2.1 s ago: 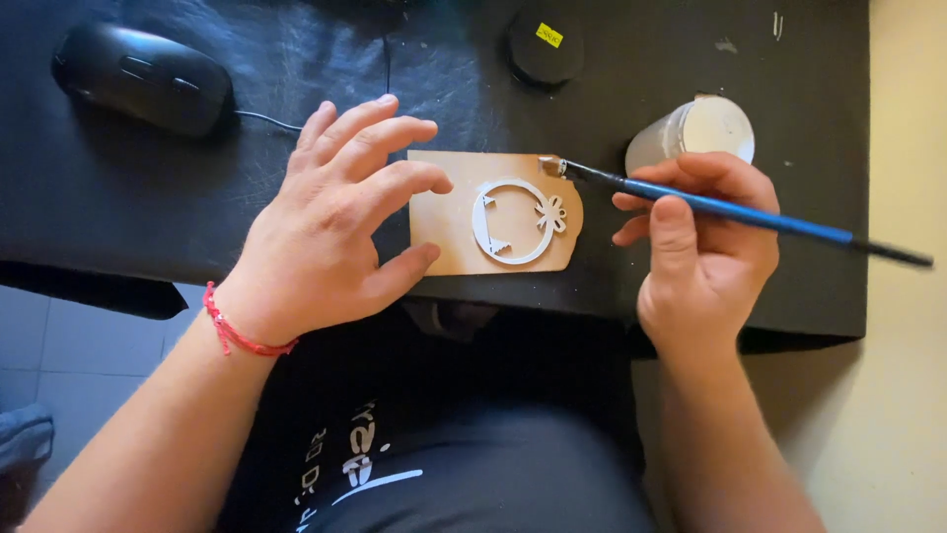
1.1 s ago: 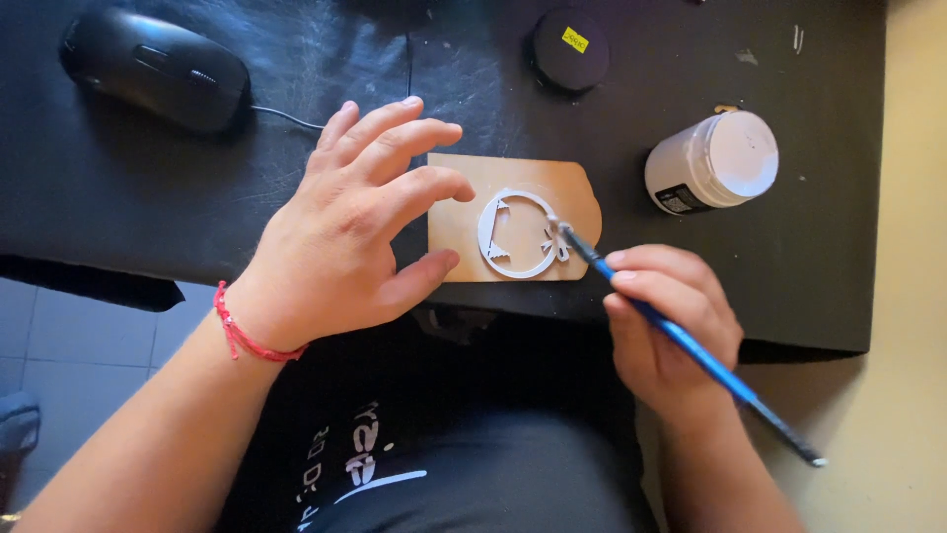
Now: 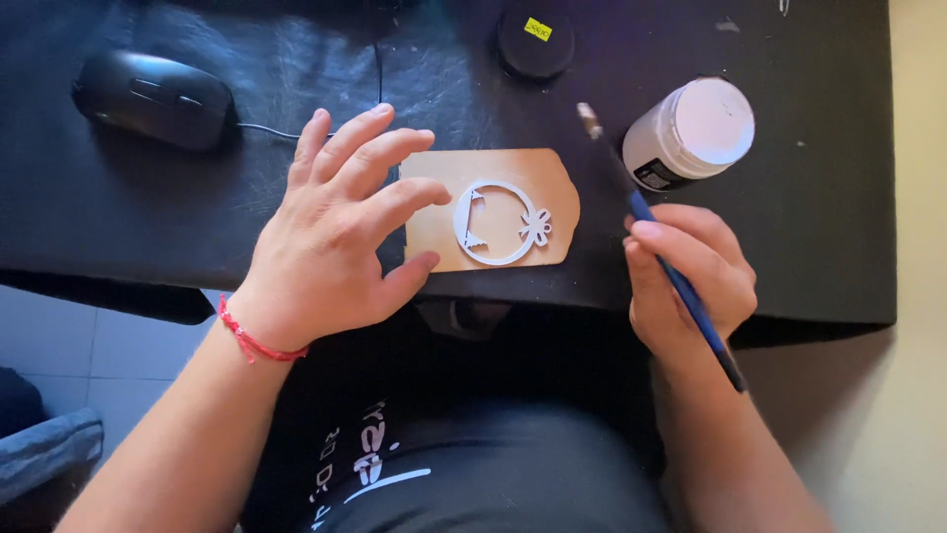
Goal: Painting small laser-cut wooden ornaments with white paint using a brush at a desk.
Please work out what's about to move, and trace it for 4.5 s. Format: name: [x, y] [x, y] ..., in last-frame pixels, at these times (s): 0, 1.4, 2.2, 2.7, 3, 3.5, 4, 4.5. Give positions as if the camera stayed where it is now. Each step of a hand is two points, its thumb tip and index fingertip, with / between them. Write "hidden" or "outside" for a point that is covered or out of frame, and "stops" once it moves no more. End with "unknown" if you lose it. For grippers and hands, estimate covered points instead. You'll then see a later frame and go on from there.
blue-handled paintbrush: [661, 252] [688, 239] [694, 243] stops
white ring ornament with bow: [497, 224] [504, 223] [503, 223] [494, 227] [499, 230] [509, 222] [503, 218] [512, 205]
larger tan wooden board: [490, 209] [514, 209] [524, 207] stops
left hand: [434, 252]/[440, 207] [455, 252]/[476, 233] [455, 261]/[472, 245] [469, 264]/[475, 240] [476, 265]/[482, 252] [492, 201]/[492, 230] [484, 182]/[484, 211] [480, 213]/[489, 224]
right hand: [634, 242]/[635, 230] [657, 234]/[662, 220] [661, 236]/[666, 220] [665, 238]/[666, 221] [664, 237]/[664, 221] [672, 239]/[669, 219] stops

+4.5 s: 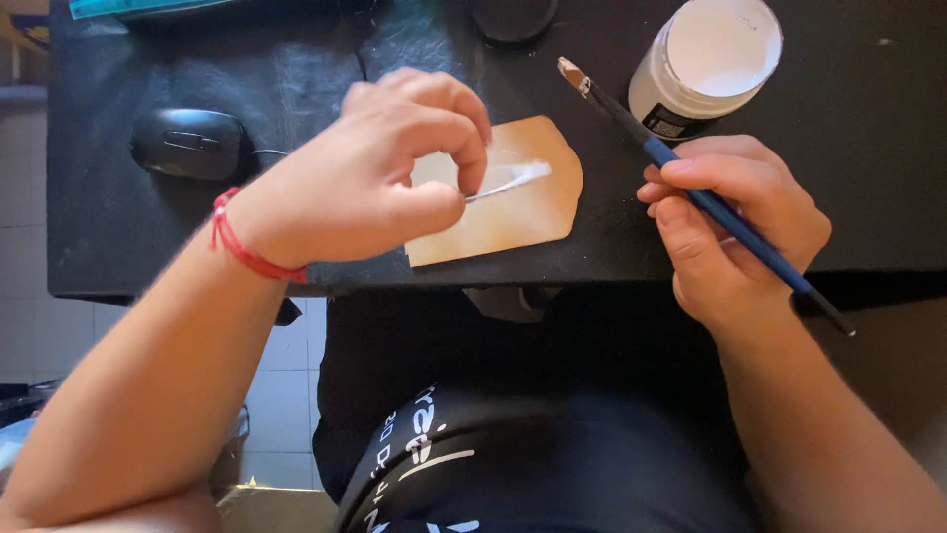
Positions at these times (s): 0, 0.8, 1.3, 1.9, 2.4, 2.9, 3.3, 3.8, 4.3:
blue-handled paintbrush: [701, 194] [841, 227] outside outside outside outside outside [914, 412] [821, 518]
white ring ornament with bow: [500, 185] [492, 194] [436, 132] outside outside stops
larger tan wooden board: [493, 192] [496, 199] [444, 135] outside outside stops
white ring ornament with bow: hidden outside outside outside outside outside [731, 174] [606, 372] [554, 459]
left hand: [441, 200]/[460, 209] [448, 277]/[464, 141] [401, 230]/[387, 81] outside outside outside [678, 227]/[787, 26] [572, 447]/[546, 243] [542, 521]/[454, 398]
right hand: [666, 197]/[666, 174] [817, 243]/[845, 219] outside outside outside outside [910, 229]/outside [793, 367]/[852, 361] [662, 472]/[792, 488]

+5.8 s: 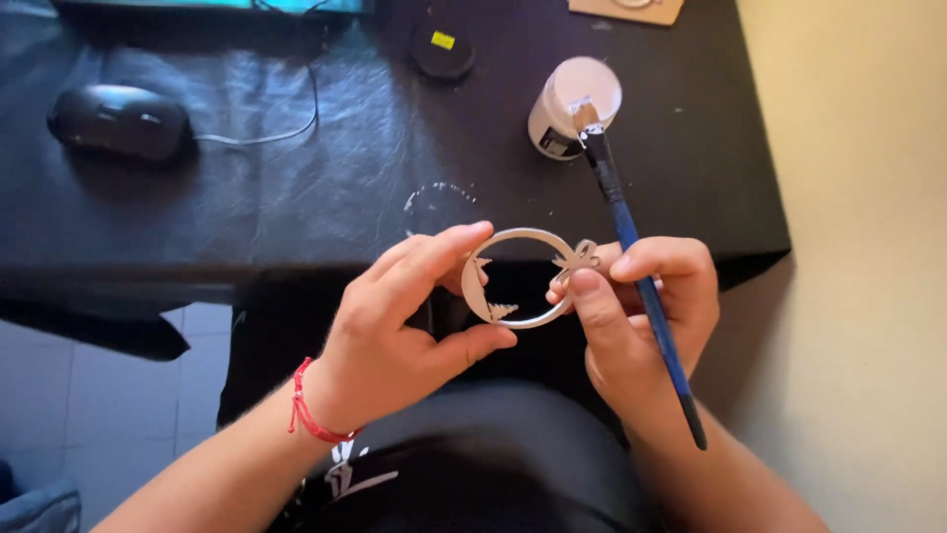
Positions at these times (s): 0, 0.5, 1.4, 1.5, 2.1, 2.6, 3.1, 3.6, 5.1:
blue-handled paintbrush: [639, 271] [605, 239] [723, 44] [709, 41] [780, 72] [642, 174] [636, 193] [658, 188] [653, 181]
white ring ornament with bow: [522, 277] [501, 228] [413, 153] [415, 157] [419, 168] [418, 174] stops
left hand: [516, 334]/[482, 228] [510, 311]/[500, 163] [402, 180]/[410, 109] [400, 181]/[413, 113] [382, 179]/[421, 123] [378, 183]/[423, 127] [382, 193]/[421, 127] stops
right hand: [583, 276]/[625, 276] [552, 231]/[586, 233] [666, 45]/[668, 55] [657, 43]/[659, 56] [803, 54]/[764, 70] [640, 161]/[624, 166] [622, 178]/[615, 185] [646, 175]/[640, 180] [630, 176]/[629, 181]

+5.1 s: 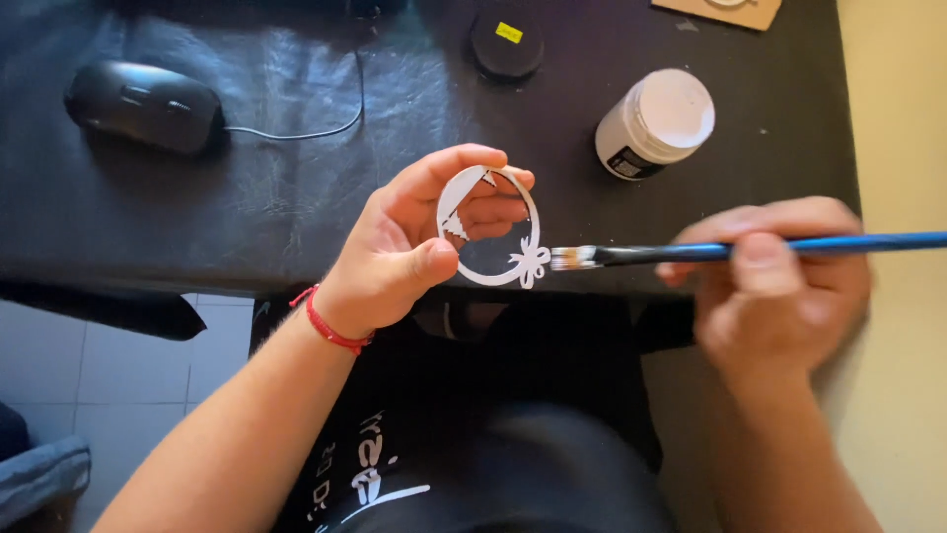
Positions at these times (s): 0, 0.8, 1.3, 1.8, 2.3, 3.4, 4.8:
blue-handled paintbrush: [769, 247] [775, 285] [783, 254] [739, 238] [878, 178] [905, 67] [913, 129]
white ring ornament with bow: [490, 225] [487, 228] [490, 226] [492, 234] [490, 224] [467, 190] [478, 195]
left hand: [449, 253]/[497, 162] [447, 256]/[497, 163] [451, 256]/[499, 163] [456, 259]/[507, 166] [454, 247]/[504, 162] [418, 195]/[482, 130] [430, 194]/[492, 136]
right hand: [741, 238]/[735, 240] [782, 275]/[765, 268] [770, 240]/[757, 240] [733, 214]/[731, 213] [924, 171]/[888, 167] [881, 46]/[874, 63] outside/[911, 117]

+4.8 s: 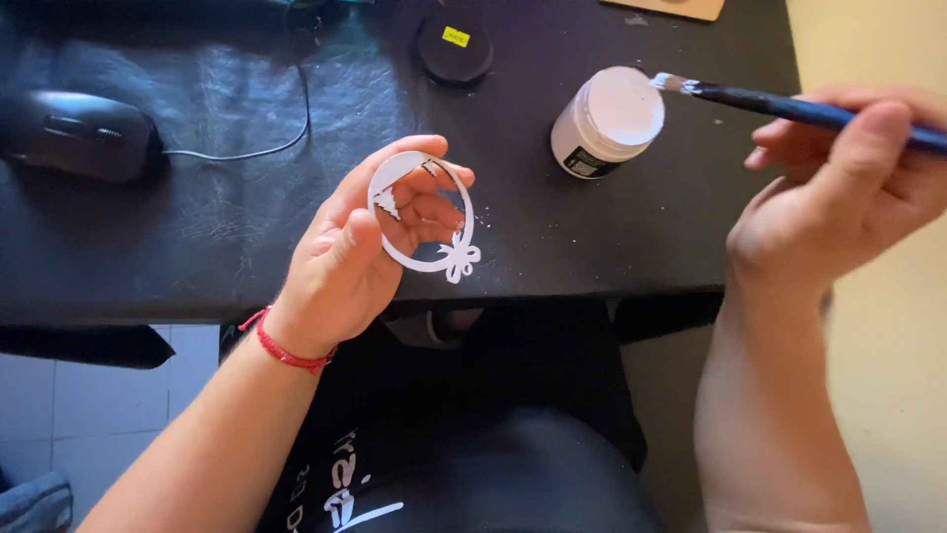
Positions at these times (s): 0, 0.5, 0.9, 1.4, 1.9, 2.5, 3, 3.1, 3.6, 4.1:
blue-handled paintbrush: [851, 121] [908, 133] [829, 132] [709, 235] [683, 204] [694, 208] [657, 216] [660, 213] [762, 181] [701, 216]
white ring ornament with bow: [422, 212] [426, 211] [428, 210] [422, 216] [424, 209] [429, 187] [444, 191] [444, 189] [451, 197] [445, 207]
left hand: [364, 218]/[436, 149] [371, 213]/[442, 148] [372, 209]/[443, 150] [363, 219]/[441, 150] [358, 212]/[437, 144] [402, 207]/[418, 122] [400, 209]/[404, 159] [400, 211]/[404, 172] [394, 202]/[400, 176] [387, 203]/[409, 150]
right hand: [891, 112]/[849, 108] outside/[918, 122] [810, 109]/[793, 106] [706, 233]/[686, 210] [721, 201]/[686, 188] [723, 203]/[690, 195] [675, 206]/[651, 205] [680, 203]/[657, 201] [807, 190]/[771, 171] [708, 206]/[687, 199]

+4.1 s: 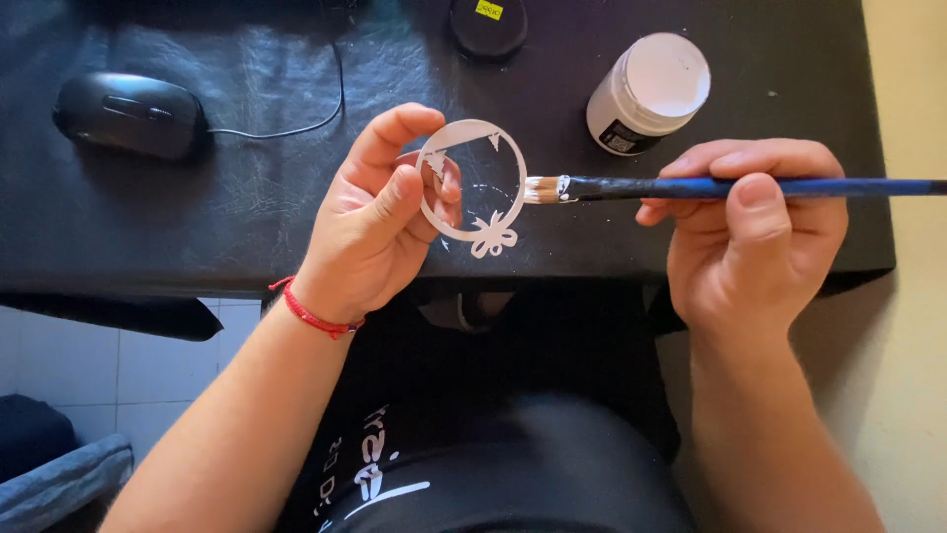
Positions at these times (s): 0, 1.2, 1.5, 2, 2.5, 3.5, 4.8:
blue-handled paintbrush: [743, 188] [772, 199] [755, 190] [742, 194] [731, 186] [766, 197] [779, 209]
white ring ornament with bow: [471, 181] [476, 181] [476, 181] [476, 182] [479, 189] [480, 189] [486, 196]
left hand: [413, 175]/[436, 123] [423, 182]/[441, 130] [423, 183]/[439, 129] [425, 184]/[443, 131] [431, 189]/[451, 136] [433, 195]/[452, 139] [450, 205]/[460, 145]
right hand: [751, 176]/[728, 170] [772, 182]/[762, 180] [746, 174]/[733, 173] [743, 174]/[731, 175] [718, 169]/[709, 168] [776, 178]/[758, 182] [774, 192]/[764, 188]

